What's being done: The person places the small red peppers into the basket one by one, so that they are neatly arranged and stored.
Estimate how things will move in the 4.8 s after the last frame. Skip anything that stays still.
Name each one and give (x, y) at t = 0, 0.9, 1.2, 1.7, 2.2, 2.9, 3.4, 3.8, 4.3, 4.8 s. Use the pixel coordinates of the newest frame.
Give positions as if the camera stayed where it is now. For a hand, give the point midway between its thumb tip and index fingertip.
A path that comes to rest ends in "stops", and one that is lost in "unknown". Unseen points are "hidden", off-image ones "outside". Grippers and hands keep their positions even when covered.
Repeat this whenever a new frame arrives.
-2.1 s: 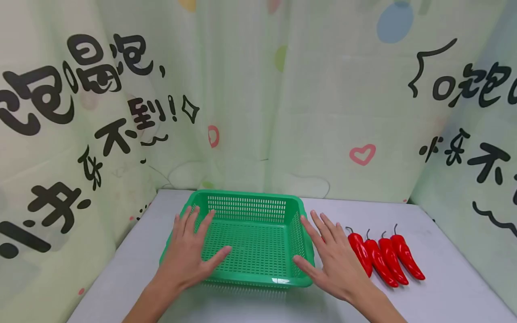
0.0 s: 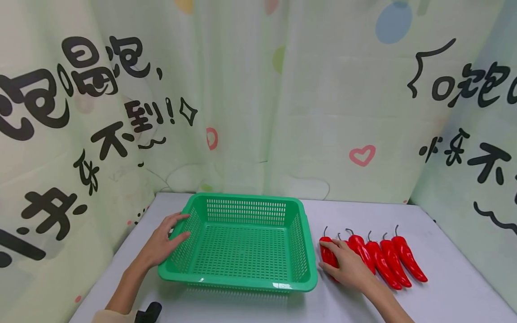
small red pepper: (330, 256) (331, 254) (332, 247) (328, 231) (306, 214) (272, 207) (244, 208) (234, 213) (221, 215) (214, 224)
right hand: (326, 254) (329, 253) (331, 245) (327, 229) (306, 216) (273, 206) (247, 207) (235, 209) (221, 213) (213, 222)

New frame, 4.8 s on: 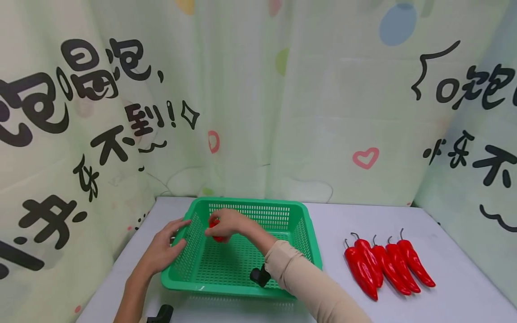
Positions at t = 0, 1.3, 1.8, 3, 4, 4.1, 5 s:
small red pepper: (217, 229) (212, 257) stops
right hand: (216, 227) (216, 227) (222, 217) (256, 217) (287, 227) (293, 228) (333, 232)

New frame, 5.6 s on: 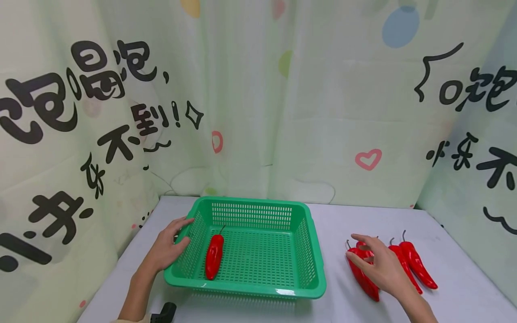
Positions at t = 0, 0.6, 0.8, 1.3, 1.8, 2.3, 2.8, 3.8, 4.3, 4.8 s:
small red pepper: (362, 275) (362, 275) (361, 271) (357, 275) (357, 273) (356, 262) (347, 244) (301, 219) (277, 218) (256, 222)
right hand: (354, 245) (357, 254) (357, 256) (353, 260) (354, 258) (353, 245) (346, 228) (301, 205) (277, 203) (257, 207)

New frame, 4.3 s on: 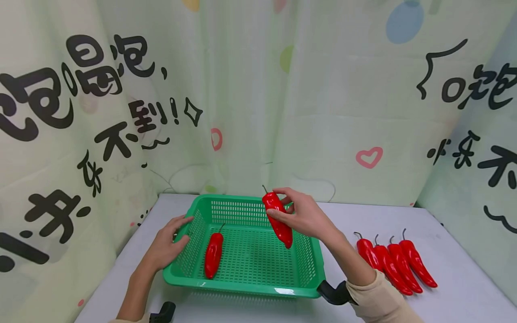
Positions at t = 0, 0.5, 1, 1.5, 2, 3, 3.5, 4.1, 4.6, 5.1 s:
small red pepper: (278, 218) (257, 222) (244, 227) (238, 241) (230, 255) stops
right hand: (278, 202) (257, 206) (245, 212) (242, 228) (242, 232) (240, 220) (243, 211) (256, 206) (265, 208) (280, 213)

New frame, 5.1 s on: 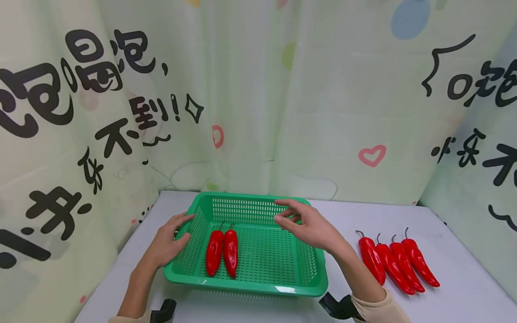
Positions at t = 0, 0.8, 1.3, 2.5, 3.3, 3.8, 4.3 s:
right hand: (281, 211) (305, 221) (321, 224) (346, 232) (362, 241) (368, 246) (368, 249)

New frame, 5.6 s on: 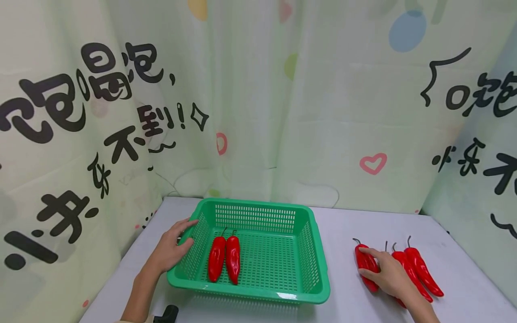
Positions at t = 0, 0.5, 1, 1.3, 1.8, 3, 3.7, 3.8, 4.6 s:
small red pepper: (367, 267) (365, 259) (361, 250) (356, 246) (349, 241) (318, 225) (296, 222) (295, 222) (280, 222)
right hand: (365, 259) (365, 252) (360, 243) (356, 239) (349, 234) (320, 220) (299, 216) (297, 216) (282, 217)

